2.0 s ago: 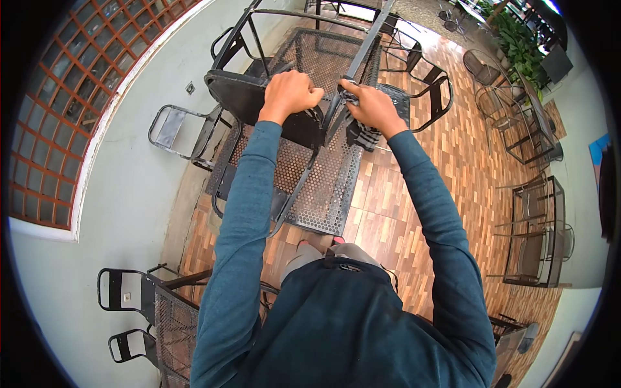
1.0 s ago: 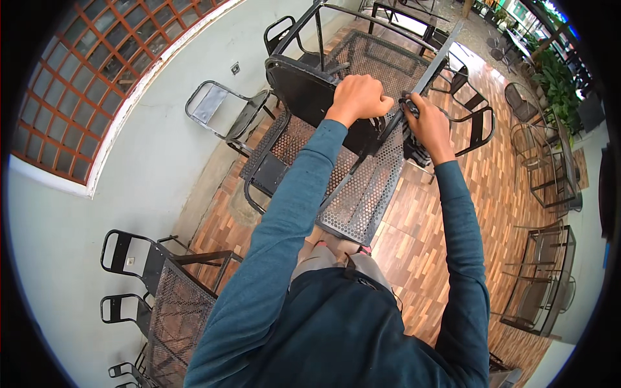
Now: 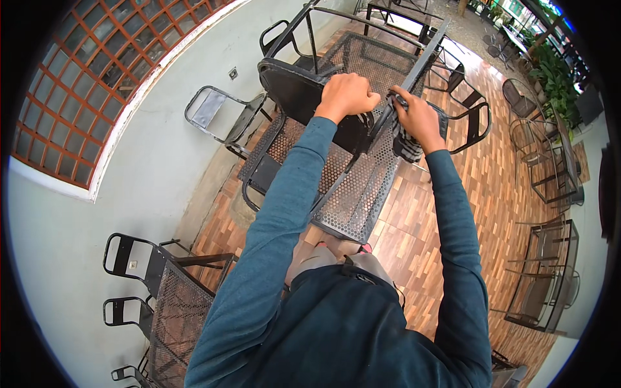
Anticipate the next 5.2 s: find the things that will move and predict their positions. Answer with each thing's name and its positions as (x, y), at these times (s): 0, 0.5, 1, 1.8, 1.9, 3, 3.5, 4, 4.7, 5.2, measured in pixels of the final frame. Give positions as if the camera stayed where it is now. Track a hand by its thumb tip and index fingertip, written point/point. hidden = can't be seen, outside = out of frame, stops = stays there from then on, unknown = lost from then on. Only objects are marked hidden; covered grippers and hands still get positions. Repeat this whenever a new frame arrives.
black and white checkered cloth: (408, 145) (405, 148) (409, 148) (403, 165) (403, 160) (393, 171) (386, 170) (391, 167) (393, 158) (390, 161)
small dark scraper tool: (400, 101) (396, 110) (395, 111) (387, 136) (388, 132) (384, 134) (383, 133) (386, 129) (395, 119) (393, 123)
right hand: (393, 102)/(393, 90) (388, 108)/(390, 94) (387, 114)/(385, 99) (385, 135)/(380, 117) (386, 136)/(380, 117) (381, 136)/(380, 120) (378, 135)/(380, 120) (382, 132)/(382, 116) (386, 121)/(388, 108) (384, 120)/(386, 110)

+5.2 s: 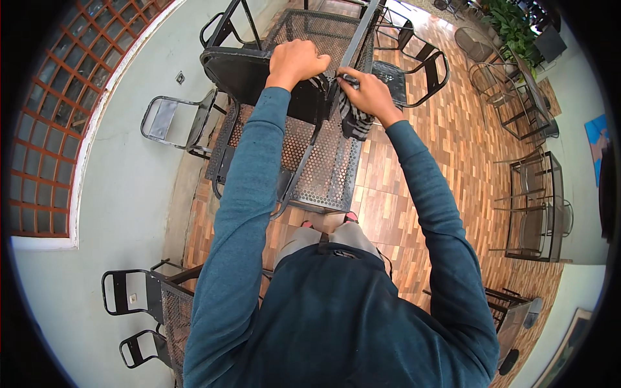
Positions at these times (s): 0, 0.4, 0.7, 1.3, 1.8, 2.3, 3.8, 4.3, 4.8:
black metal chair: (267, 83) (272, 78) (286, 76) (308, 79) stops
black and white checkered cloth: (355, 119) (373, 95) (389, 75) (386, 76) (386, 75) (384, 81) (380, 73) (385, 67) (388, 67)
small dark scraper tool: (350, 81) (366, 51) (368, 38) (363, 51) (359, 51) (357, 53) (362, 41) (368, 33) (372, 33)
left hand: (323, 58)/(308, 57) (330, 67)/(313, 65) (354, 70)/(333, 67) (344, 62)/(329, 66) stops
right hand: (340, 79)/(340, 70) (355, 56)/(356, 43) (362, 43)/(358, 34) (360, 51)/(350, 40) (356, 53)/(348, 43) (355, 53)/(348, 44) (357, 42)/(350, 33) (365, 36)/(359, 25) (369, 32)/(362, 23)

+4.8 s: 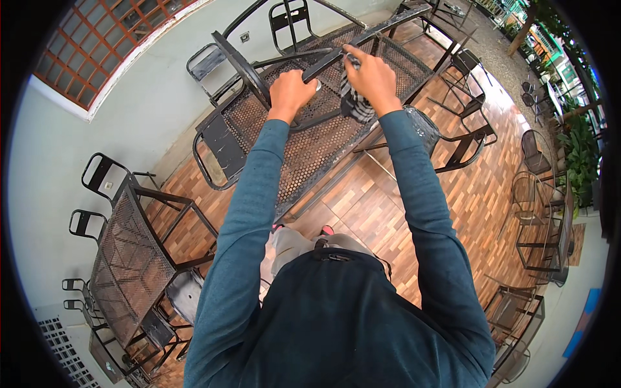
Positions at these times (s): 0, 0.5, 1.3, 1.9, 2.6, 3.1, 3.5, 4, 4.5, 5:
black metal chair: (270, 85) (274, 72) (271, 78) (265, 78) (262, 76) (275, 61) (296, 46) (307, 50) (306, 53) (304, 55)
black and white checkered cloth: (355, 103) (366, 95) (370, 91) (388, 73) (374, 87) (428, 81) (439, 51) (432, 42) stops
small dark scraper tool: (352, 60) (357, 53) (354, 52) (377, 37) (366, 42) (438, 41) (442, 15) (425, 9) stops
left hand: (314, 80)/(301, 80) (349, 56)/(335, 52) (325, 79)/(310, 81) (322, 81)/(309, 84) (322, 80)/(310, 82) (346, 59)/(326, 51) (407, 25)/(393, 8) (409, 21)/(389, 20) stops
right hand: (347, 57)/(347, 45) (353, 50)/(351, 39) (347, 54)/(349, 39) (370, 35)/(373, 25) (363, 43)/(368, 30) (425, 36)/(432, 31) (433, 12)/(438, 7) (420, 7)/(421, 0) stops

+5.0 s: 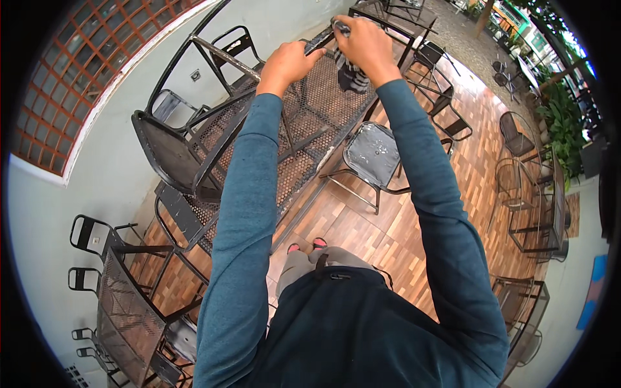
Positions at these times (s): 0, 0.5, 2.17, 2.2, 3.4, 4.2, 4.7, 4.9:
black and white checkered cloth: (352, 75) (346, 79) (348, 73) (346, 74) (325, 71) (318, 76) (319, 69) (317, 78)
small dark scraper tool: (342, 28) (346, 31) (349, 29) (348, 29) (353, 40) (349, 51) (352, 44) (347, 44)
right hand: (335, 32)/(338, 20) (334, 31)/(340, 22) (340, 30)/(345, 19) (339, 30)/(344, 20) (341, 30)/(348, 28) (338, 39)/(339, 38) (340, 35)/(341, 35) (335, 35)/(336, 35)

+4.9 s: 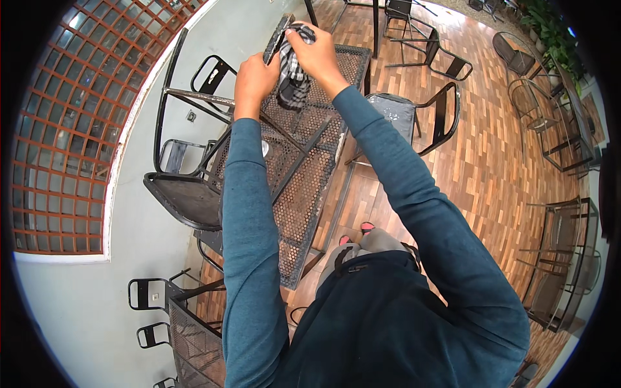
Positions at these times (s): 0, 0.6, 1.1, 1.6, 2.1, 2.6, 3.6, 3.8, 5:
black metal chair: (211, 165) (210, 167) (209, 167) (210, 169) (227, 172) (221, 173) stops
black and white checkered cloth: (293, 78) (291, 74) (300, 80) (315, 76) (325, 81) (322, 90) (324, 101) (322, 97) (319, 114)
small dark scraper tool: (306, 34) (303, 31) (306, 34) (286, 37) (276, 48) (279, 64) (283, 69) (281, 70) (277, 82)
left hand: (279, 54)/(267, 61) (279, 55)/(270, 62) (281, 55)/(270, 61) (284, 59)/(267, 60) (258, 118)/(236, 132) (253, 128)/(243, 134) (255, 124)/(248, 128) stops
right hand: (290, 31)/(292, 30) (285, 29)/(292, 23) (287, 36)/(289, 28) (285, 47)/(278, 28) (288, 63)/(269, 36) (280, 74)/(257, 57) (283, 77)/(255, 60) (286, 78)/(258, 61) (282, 86)/(254, 69)

